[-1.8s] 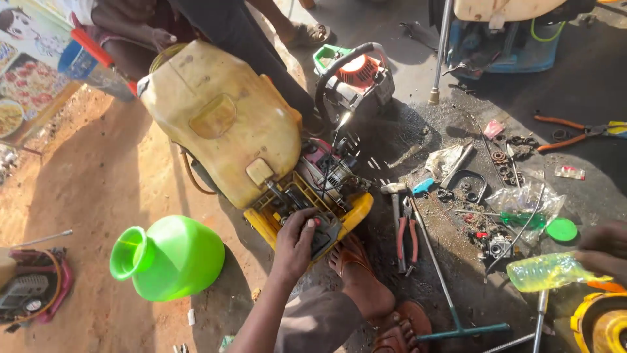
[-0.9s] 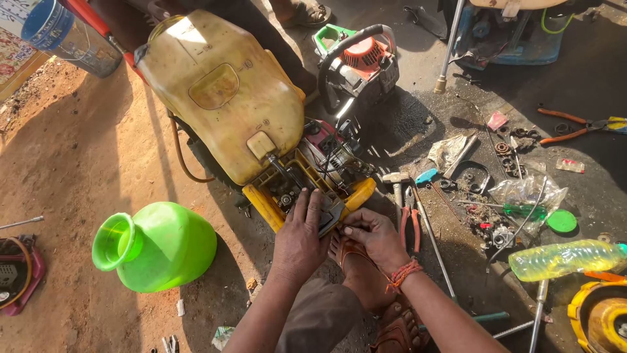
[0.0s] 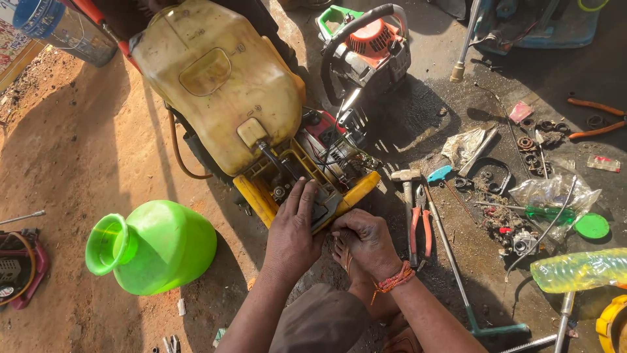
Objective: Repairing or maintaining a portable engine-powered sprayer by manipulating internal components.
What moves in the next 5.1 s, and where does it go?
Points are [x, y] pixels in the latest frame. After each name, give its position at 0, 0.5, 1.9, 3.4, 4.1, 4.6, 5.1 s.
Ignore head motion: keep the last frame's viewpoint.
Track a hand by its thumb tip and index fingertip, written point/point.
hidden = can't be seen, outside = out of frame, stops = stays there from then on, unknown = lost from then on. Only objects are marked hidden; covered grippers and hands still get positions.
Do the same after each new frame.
T-handle socket wrench with teal grip: [452, 264] [452, 264] [452, 264] [388, 249] [379, 254] [373, 268] [401, 254]
left hand: [325, 231]/[310, 179] [321, 224]/[305, 173] [304, 212]/[288, 158] [304, 206]/[277, 146] [300, 202]/[296, 153] [303, 205]/[300, 155] [295, 204]/[310, 196]
right hand: [335, 232]/[334, 228] [331, 227]/[328, 221] [319, 205]/[322, 212] [443, 291]/[440, 277] [433, 296]/[433, 269] [454, 265]/[417, 277] [485, 275]/[475, 272]

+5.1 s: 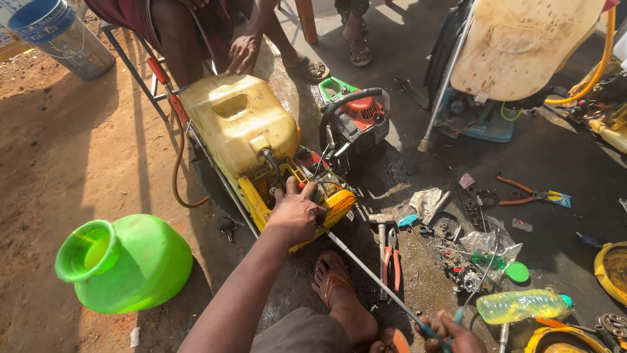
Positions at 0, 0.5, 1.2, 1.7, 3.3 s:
T-handle socket wrench with teal grip: [384, 287] [385, 270] [360, 265] [382, 275] [370, 296]
left hand: [311, 226]/[323, 222] [310, 232]/[320, 227] [308, 228]/[322, 226] [321, 231]/[329, 219] [320, 233]/[332, 193]
right hand: [448, 314]/[438, 313] [445, 342]/[446, 329] [383, 298]/[387, 284] [419, 312]/[410, 288] [432, 322]/[393, 328]

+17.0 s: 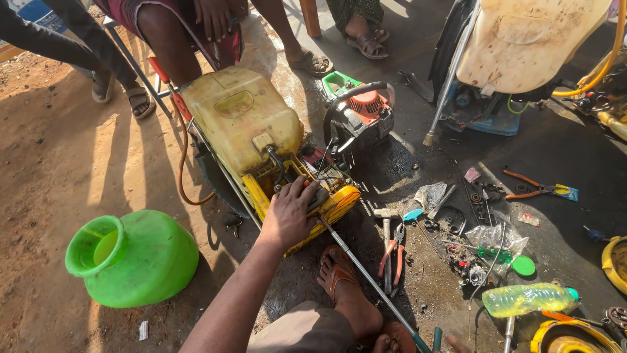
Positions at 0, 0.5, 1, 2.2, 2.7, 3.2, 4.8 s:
left hand: [317, 221]/[314, 179] [318, 219]/[317, 180] [318, 218]/[318, 181] [317, 223]/[322, 189] stops

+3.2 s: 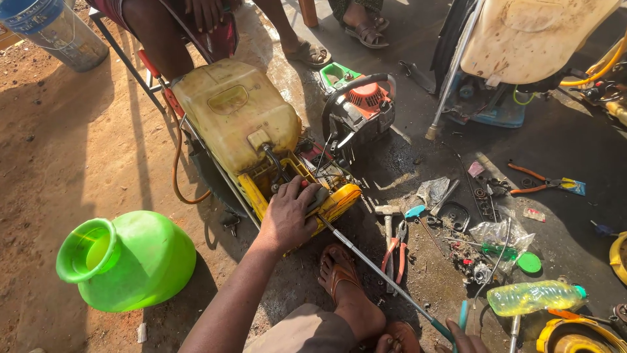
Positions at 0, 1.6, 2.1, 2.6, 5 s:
T-handle socket wrench with teal grip: [389, 280] hidden hidden [372, 290] [360, 294]

